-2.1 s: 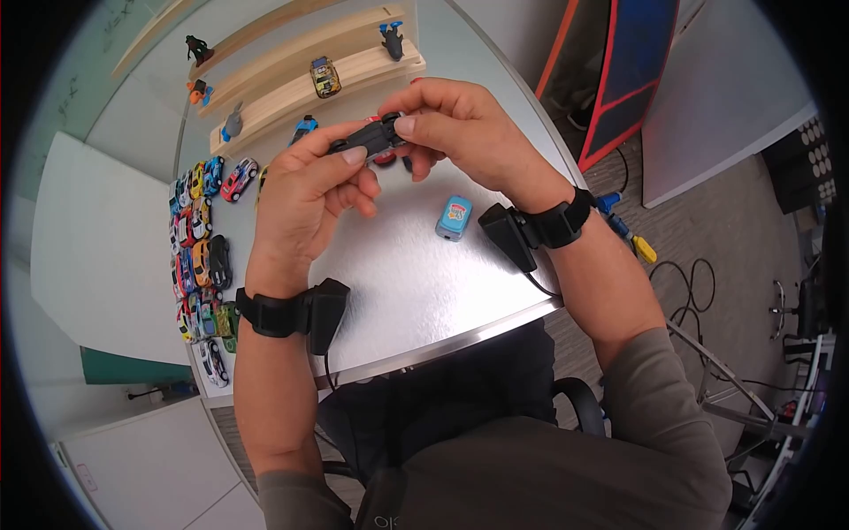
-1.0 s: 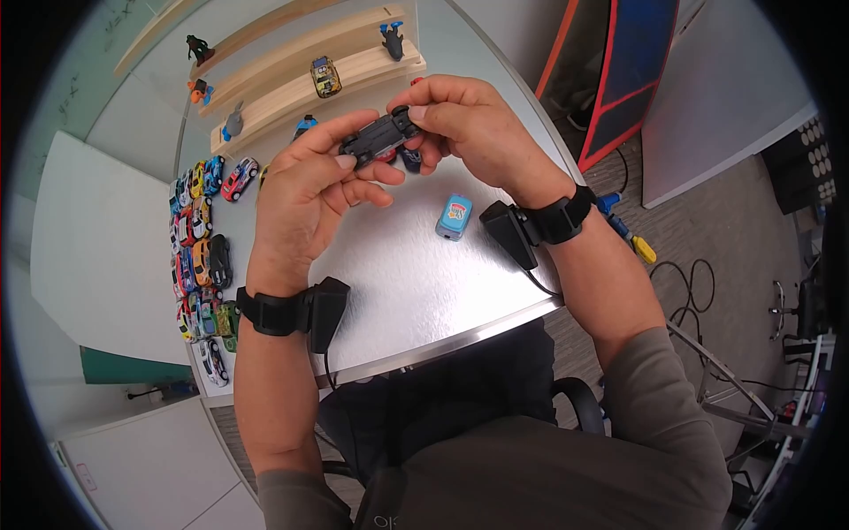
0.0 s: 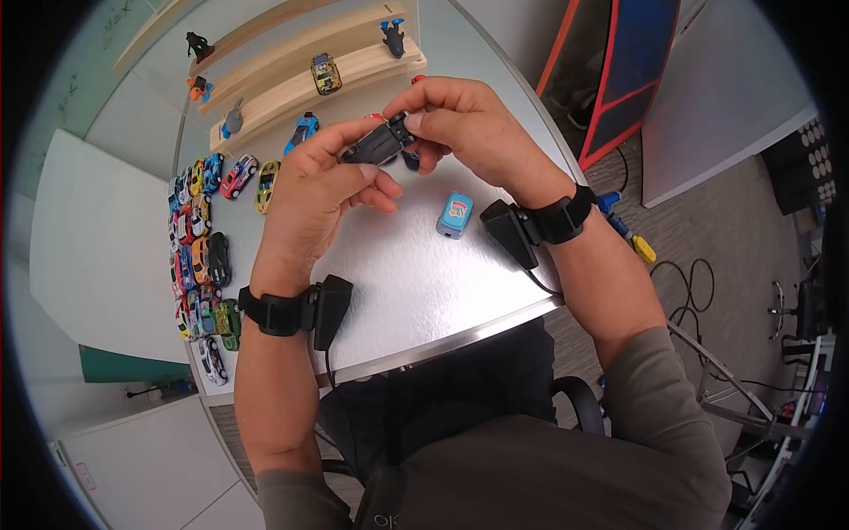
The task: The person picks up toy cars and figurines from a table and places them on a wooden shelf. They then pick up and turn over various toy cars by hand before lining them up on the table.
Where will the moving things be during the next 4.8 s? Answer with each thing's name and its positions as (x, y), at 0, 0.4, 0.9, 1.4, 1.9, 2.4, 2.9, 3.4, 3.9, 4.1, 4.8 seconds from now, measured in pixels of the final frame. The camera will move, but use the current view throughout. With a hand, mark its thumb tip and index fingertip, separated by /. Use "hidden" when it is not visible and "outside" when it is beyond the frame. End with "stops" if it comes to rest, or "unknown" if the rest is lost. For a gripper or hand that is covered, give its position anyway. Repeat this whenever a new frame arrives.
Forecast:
red toy SUV with black underside: (379, 142) (381, 140) (382, 142) (382, 142) (381, 151) (391, 160) (393, 191) (388, 192) (378, 203) stops
light blue toy van: (455, 215) (455, 215) (455, 215) (455, 215) (455, 215) (455, 215) (455, 215) (455, 215) (443, 222) (435, 221) (416, 234)
left hand: (370, 166)/(383, 126) (367, 176)/(383, 121) (366, 177)/(384, 123) (374, 165)/(385, 123) (354, 137)/(382, 127) (386, 163)/(384, 145) (386, 201)/(389, 166) (381, 204)/(392, 168) (442, 236)/(461, 211) (429, 226)/(449, 203) (405, 238)/(421, 217)

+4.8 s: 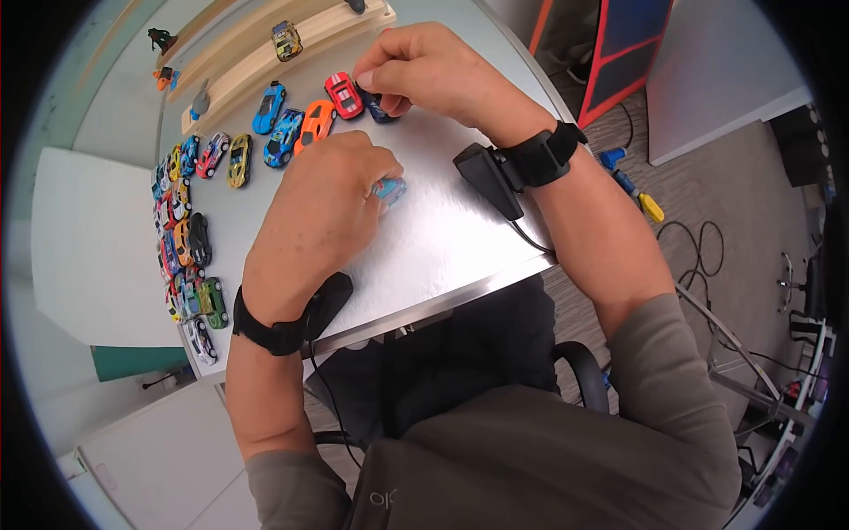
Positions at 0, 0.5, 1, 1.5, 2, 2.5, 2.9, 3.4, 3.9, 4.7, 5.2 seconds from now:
light blue toy van: (387, 192) (332, 239) (426, 168) (426, 168) (393, 165) (380, 166) (377, 165) (384, 163) (360, 188) (408, 147) (382, 164)
left hand: (370, 197)/(385, 173) (313, 259)/(331, 221) (343, 261)/(351, 188) (425, 209)/(429, 142) (392, 178)/(397, 137) (375, 183)/(375, 141) (370, 181)/(370, 132) (381, 173)/(384, 130) (348, 193)/(348, 170) (343, 169)/(343, 133) (365, 182)/(369, 146)
right hand: (357, 81)/(357, 82) (357, 89)/(353, 99) (371, 123)/(394, 124) (382, 123)/(401, 127) (396, 115)/(402, 124) (381, 115)/(402, 122) (382, 113)/(401, 121) (387, 111)/(401, 120) (379, 118)/(405, 122) (383, 110)/(406, 119) (366, 123)/(384, 134)

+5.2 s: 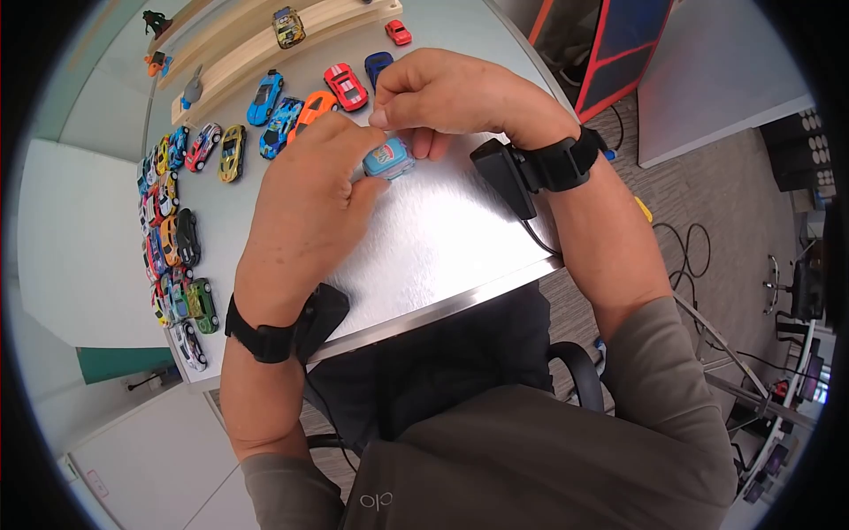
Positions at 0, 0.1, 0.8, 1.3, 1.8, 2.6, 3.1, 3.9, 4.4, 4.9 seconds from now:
light blue toy van: (387, 160) (387, 160) (360, 178) (406, 150) (379, 165) (352, 186) (395, 157) (363, 178) (369, 174) (380, 167)
left hand: (372, 178)/(380, 141) (373, 179)/(381, 143) (338, 188)/(341, 162) (340, 188)/(341, 144) (370, 188)/(373, 148) (327, 191)/(327, 166) (338, 198)/(333, 152) (354, 182)/(347, 162) (345, 191)/(340, 150) (374, 185)/(371, 151)

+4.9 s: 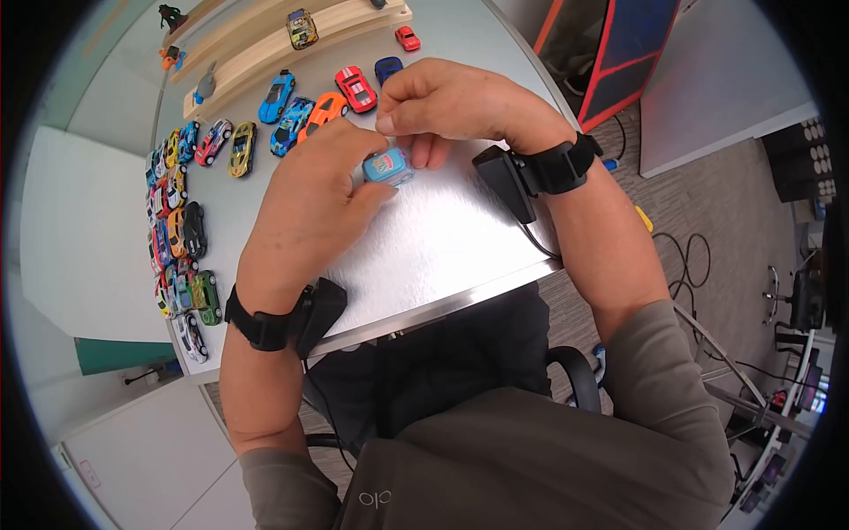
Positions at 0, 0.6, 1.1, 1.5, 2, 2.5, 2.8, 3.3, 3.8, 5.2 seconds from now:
light blue toy van: (387, 167) (354, 145) (356, 128) (354, 122) (349, 113) (347, 110) (347, 111) (346, 112) (357, 108) (360, 107)
left hand: (381, 183)/(379, 151) (348, 150)/(347, 124) (337, 103)/(354, 88) (316, 94)/(348, 87) (334, 117)/(348, 80) (336, 117)/(347, 78) (332, 121)/(338, 75) (313, 112)/(333, 81) (314, 108)/(339, 76) (311, 105)/(339, 84)
right hand: (379, 123)/(395, 136) (372, 121)/(385, 128) (360, 97)/(365, 117) (361, 83)/(352, 117) (362, 71)/(347, 112) (368, 75)/(350, 100) (368, 74)/(355, 102) (357, 87)/(357, 106) (358, 103)/(351, 107) (350, 100)/(350, 107)

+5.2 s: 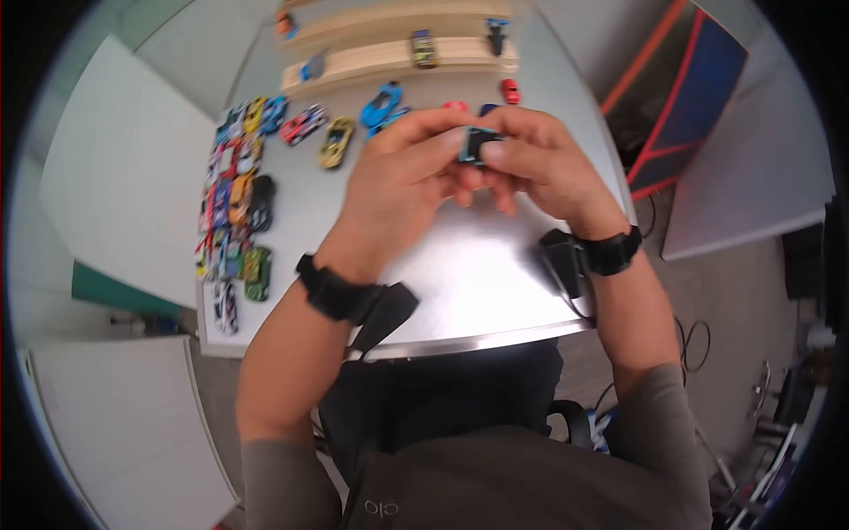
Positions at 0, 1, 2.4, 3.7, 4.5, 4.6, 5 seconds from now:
light blue toy van: (480, 147) (474, 134) (483, 134) (457, 146) (461, 150) stops
left hand: (450, 132)/(474, 121) (432, 113)/(467, 103) (440, 122)/(470, 104) (441, 161)/(472, 117) (447, 166)/(480, 120) (449, 165)/(480, 123) (453, 163)/(475, 127)
right hand: (485, 141)/(473, 144) (498, 121)/(500, 148) (509, 102)/(485, 144) (481, 142)/(465, 139) (482, 147)/(484, 155) stops

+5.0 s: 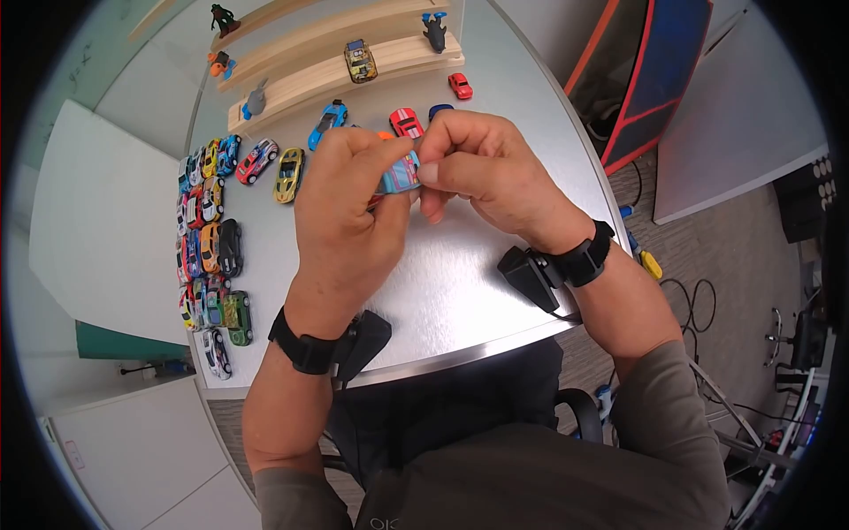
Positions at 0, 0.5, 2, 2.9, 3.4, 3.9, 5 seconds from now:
light blue toy van: (399, 174) (400, 171) (399, 167) (409, 172) (408, 167) (412, 159) (410, 154)
left hand: (397, 185)/(409, 144) (401, 189)/(408, 140) (411, 186)/(408, 137) (433, 189)/(416, 129) (408, 163)/(417, 130) (384, 147)/(426, 130) (391, 168)/(412, 125)
right hand: (422, 165)/(428, 172) (423, 168)/(433, 173) (436, 149)/(426, 160) (434, 135)/(434, 165) (432, 142)/(425, 142) (431, 141)/(428, 134) (433, 136)/(435, 133)

